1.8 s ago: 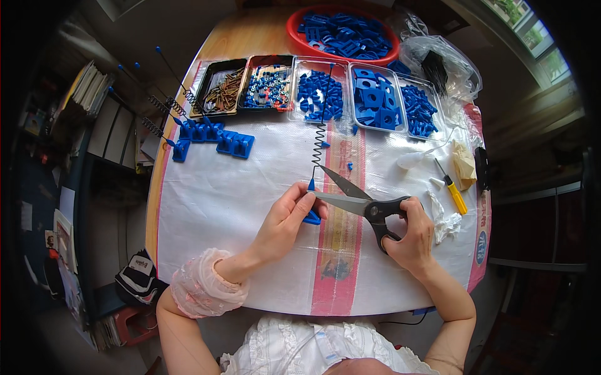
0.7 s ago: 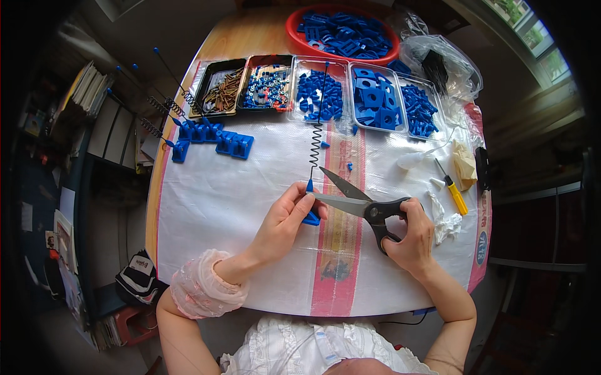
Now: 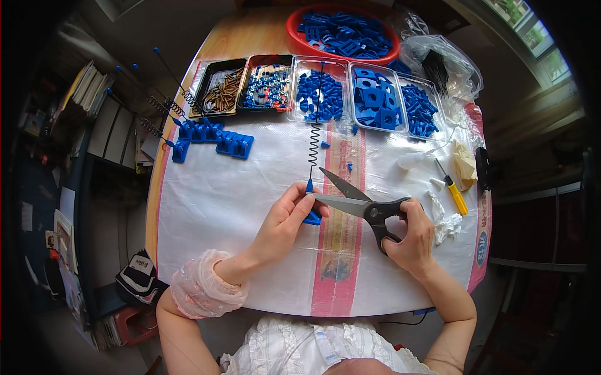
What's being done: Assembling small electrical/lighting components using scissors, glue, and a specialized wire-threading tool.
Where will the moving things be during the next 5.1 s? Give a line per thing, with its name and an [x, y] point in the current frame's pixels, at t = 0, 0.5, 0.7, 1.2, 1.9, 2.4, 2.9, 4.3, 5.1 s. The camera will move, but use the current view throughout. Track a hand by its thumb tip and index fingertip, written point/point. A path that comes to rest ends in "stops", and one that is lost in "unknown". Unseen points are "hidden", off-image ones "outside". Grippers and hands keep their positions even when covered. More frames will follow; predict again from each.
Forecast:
coiled antenna with blue base: [313, 165] [312, 165] [314, 164] [312, 165] [310, 162] [314, 165] [314, 165] [313, 166] [300, 161]
left hand: [310, 195]/[321, 198] [311, 196]/[321, 196] [311, 196]/[321, 196] [310, 196]/[321, 196] [310, 196]/[321, 193] [311, 196]/[320, 196] [311, 196]/[320, 197] [311, 197]/[319, 197] [304, 191]/[305, 192]

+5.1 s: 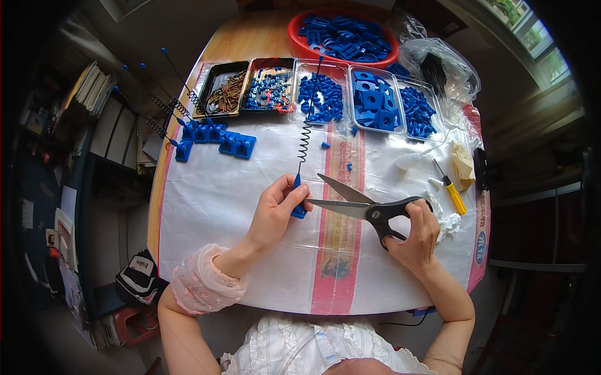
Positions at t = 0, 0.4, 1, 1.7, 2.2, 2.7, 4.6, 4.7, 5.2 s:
black-handled scissors: [372, 212] [432, 191] [481, 231] stops
coiled antenna with blue base: [301, 160] [304, 155] [301, 153] [303, 154] [309, 155] [320, 156] [322, 167] [324, 166] [336, 173]
crumpled white tissue: [448, 223] [448, 223] [448, 223] [448, 223] [434, 212] [288, 183] [357, 200] [355, 198] [323, 189]
left hand: [305, 189]/[306, 190] [310, 194]/[311, 185] [307, 191]/[309, 180] [309, 193]/[310, 179] [315, 207]/[319, 181] [319, 212]/[319, 196] [305, 182]/[327, 200] [309, 187]/[331, 193] [313, 198]/[327, 198]
right hand: [392, 228]/[407, 210] [429, 210]/[453, 199] [480, 251]/[487, 251] [477, 246]/[483, 239] [431, 222]/[435, 215] [312, 197]/[309, 187] [366, 209]/[366, 201] [362, 208]/[362, 199] [337, 209]/[333, 199]

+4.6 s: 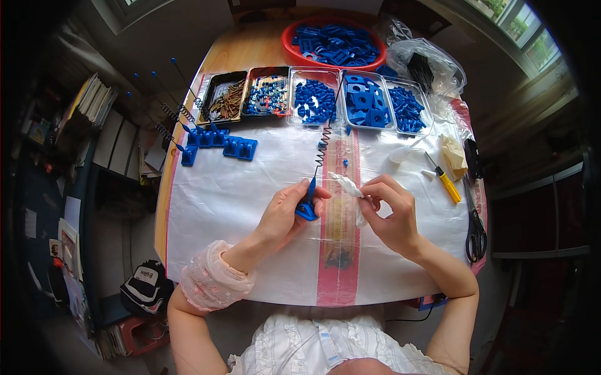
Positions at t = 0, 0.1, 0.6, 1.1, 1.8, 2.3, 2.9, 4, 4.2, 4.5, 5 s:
coiled antenna with blue base: [319, 163] [321, 163] [332, 168] [331, 166] [329, 169] [331, 174] [334, 177] [334, 177] [334, 177] [325, 169] [323, 175]
crumpled white tissue: [353, 190] [351, 188] [322, 183] [316, 180] [337, 210] [337, 227] [340, 229] [340, 227] [340, 227] [334, 208] [330, 207]
left hand: [305, 178]/[326, 194] [308, 183]/[330, 188] [313, 193]/[326, 193] [310, 190]/[321, 188] [317, 196]/[322, 195] [320, 201]/[322, 199] [323, 205]/[323, 202] [323, 204]/[324, 202] [323, 202]/[323, 202] [318, 198]/[322, 196] [321, 205]/[324, 201]
right hand: [363, 200]/[362, 192] [359, 199]/[358, 189] [335, 201]/[331, 192] [333, 201]/[322, 185] [341, 196]/[339, 193] [331, 198]/[327, 194] [331, 201]/[328, 196] [330, 202]/[329, 196] [332, 201]/[329, 193] [336, 201]/[339, 185] [329, 200]/[336, 192]

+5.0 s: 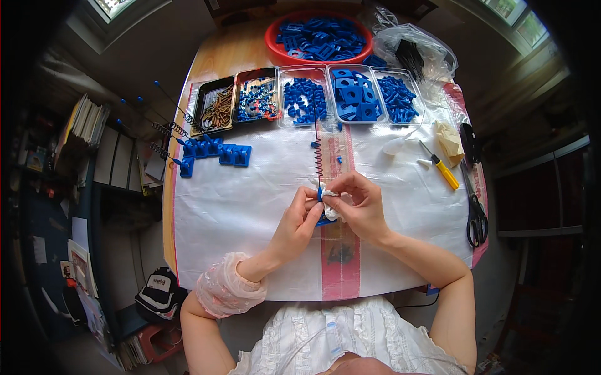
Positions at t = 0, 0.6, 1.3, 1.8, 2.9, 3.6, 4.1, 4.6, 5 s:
coiled antenna with blue base: [319, 174] [322, 174] [333, 178] [343, 174] [235, 184] [176, 159] [174, 153] stops
crumpled white tissue: [330, 203] [332, 204] [342, 218] [348, 209] [378, 193] [459, 200] [468, 204] [439, 196] [439, 196]
left hand: [320, 204]/[322, 199] [321, 202]/[323, 199] [326, 209]/[322, 202] [314, 195]/[313, 190] [254, 191]/[253, 177] [194, 165]/[187, 164] [195, 161]/[188, 160] [183, 171]/[176, 171] [238, 165]/[231, 160]
right hand: [327, 198]/[332, 190] [329, 196]/[337, 183] [329, 196]/[326, 196] [338, 187]/[330, 187] [371, 181]/[368, 164] [455, 172]/[458, 148] [469, 175]/[471, 160] [460, 174]/[460, 162] [444, 185]/[445, 173]

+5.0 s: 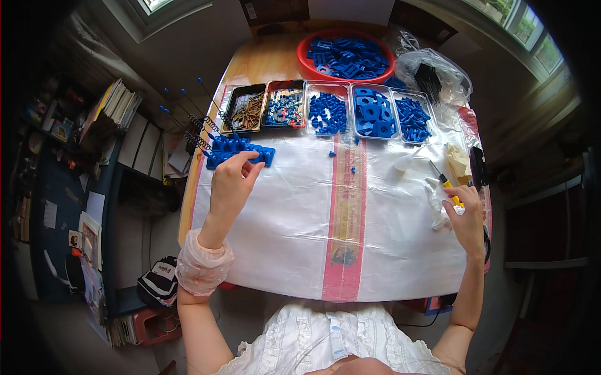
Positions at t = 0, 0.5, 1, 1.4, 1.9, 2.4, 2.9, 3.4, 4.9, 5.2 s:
square blue plastic base: [267, 157] [307, 183] [334, 194] stops
black coiled antenna wire: hidden hidden hidden hidden hidden [437, 99] [486, 123] [370, 161] [347, 175] [347, 176]
left hand: [260, 164]/[254, 159] [305, 178]/[301, 171] [333, 194]/[332, 187] [333, 199]/[328, 186] [332, 205]/[332, 186] [332, 206]/[330, 188] [334, 207]/[333, 187] [336, 203]/[335, 187] stops
right hand: [448, 202]/[450, 191] [434, 196]/[434, 187] [437, 178]/[437, 172] [445, 96]/[446, 94] [429, 85]/[433, 80] [447, 94]/[449, 98] [464, 143]/[459, 142] [349, 181]/[351, 177] [340, 188]/[342, 183] [340, 189]/[343, 183]

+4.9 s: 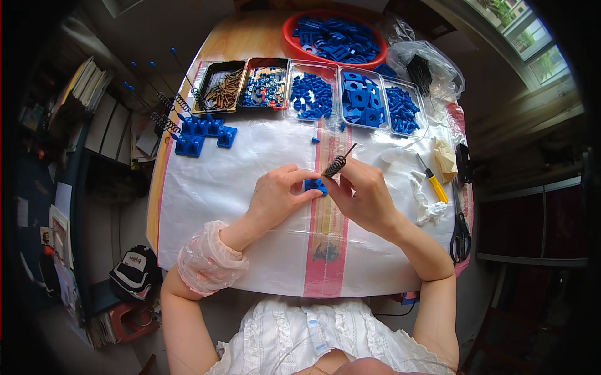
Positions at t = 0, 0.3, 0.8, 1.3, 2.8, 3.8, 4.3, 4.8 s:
black coiled antenna wire: [335, 166] [336, 168] [333, 164] [402, 159] [437, 233] [418, 226] [439, 207] [399, 201]
tiny blue tip cap: hidden hidden hidden hidden hidden [349, 214] [344, 206] [339, 198]
left hand: [318, 193]/[317, 179] [317, 191]/[317, 179] [318, 193]/[316, 179] [313, 190]/[312, 168] [348, 201]/[355, 197] [344, 210]/[352, 209] [340, 209]/[343, 203] [340, 203]/[340, 193]
right hand: [327, 180]/[330, 174] [328, 180]/[331, 175] [326, 179]/[331, 175] [374, 173]/[379, 171] [396, 212]/[405, 211] [376, 221]/[382, 218] [393, 206]/[396, 204] [384, 203]/[387, 202]

